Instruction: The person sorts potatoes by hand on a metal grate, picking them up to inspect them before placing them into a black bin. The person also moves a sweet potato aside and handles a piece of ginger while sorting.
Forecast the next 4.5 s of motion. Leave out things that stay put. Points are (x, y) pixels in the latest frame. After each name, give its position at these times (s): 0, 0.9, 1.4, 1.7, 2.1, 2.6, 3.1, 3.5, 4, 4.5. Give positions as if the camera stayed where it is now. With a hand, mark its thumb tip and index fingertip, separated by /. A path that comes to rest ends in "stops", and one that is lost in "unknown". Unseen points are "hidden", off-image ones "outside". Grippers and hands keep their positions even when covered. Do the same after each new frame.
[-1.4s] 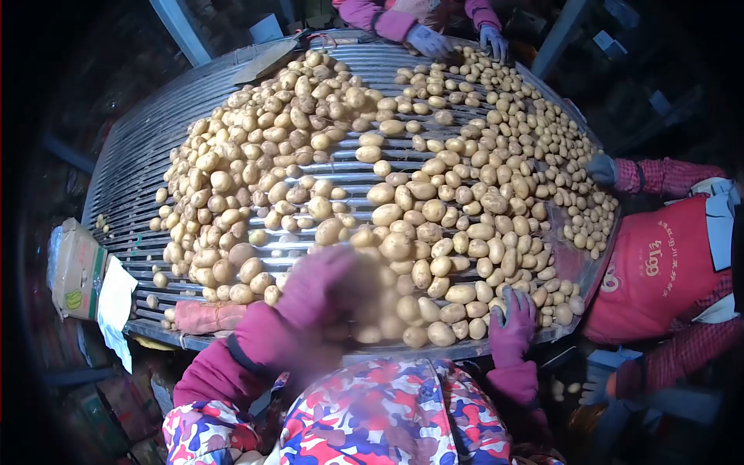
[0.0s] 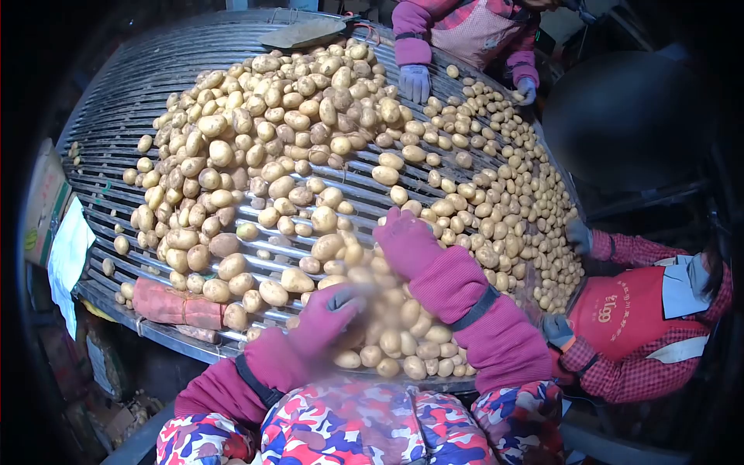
handful of small yellow potatoes: hidden (522, 384) (537, 418) (535, 429) (496, 431) hidden hidden hidden hidden hidden
pair of oval yellow potatoes: (385, 176) (385, 176) (385, 176) (385, 176) (385, 176) (385, 176) (385, 176) (386, 174) (389, 191) (399, 265)
left hand: (360, 307)/(370, 295) (358, 309)/(369, 292) (357, 304)/(368, 289) (355, 304)/(367, 288) (360, 312)/(373, 293) (365, 316)/(378, 295) (371, 316)/(383, 295) (379, 206)/(400, 178) (399, 200)/(406, 186) (402, 232)/(435, 244)
right hand: (385, 245)/(385, 234) (518, 389)/(525, 383) (548, 435)/(546, 408) (545, 447)/(544, 420) (493, 432)/(502, 426) (461, 305)/(468, 293) (450, 306)/(455, 299) (452, 307)/(458, 293) (447, 302)/(458, 292) (454, 314)/(453, 300)

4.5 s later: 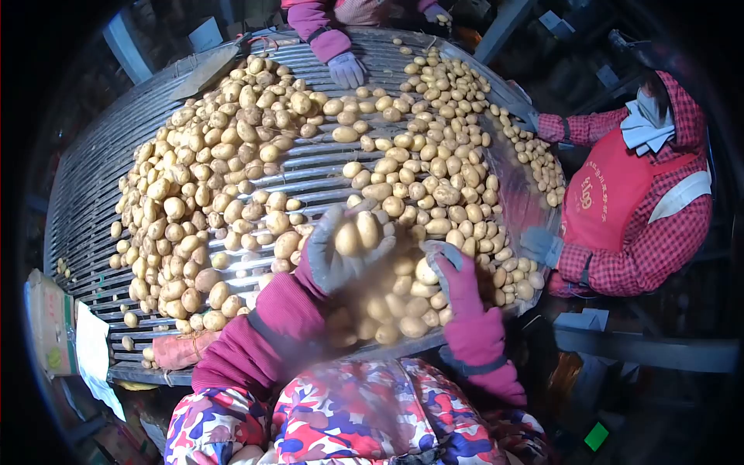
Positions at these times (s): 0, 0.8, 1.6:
pair of oval yellow potatoes: (357, 235) (459, 319) hidden
pale yellow potato: (428, 271) (444, 337) hidden
left hand: (331, 205)/(372, 202) (451, 308)/(455, 293) (372, 312)/(388, 314)
right hand: (425, 260)/(422, 247) (454, 325)/(453, 306) (448, 243)/(459, 229)

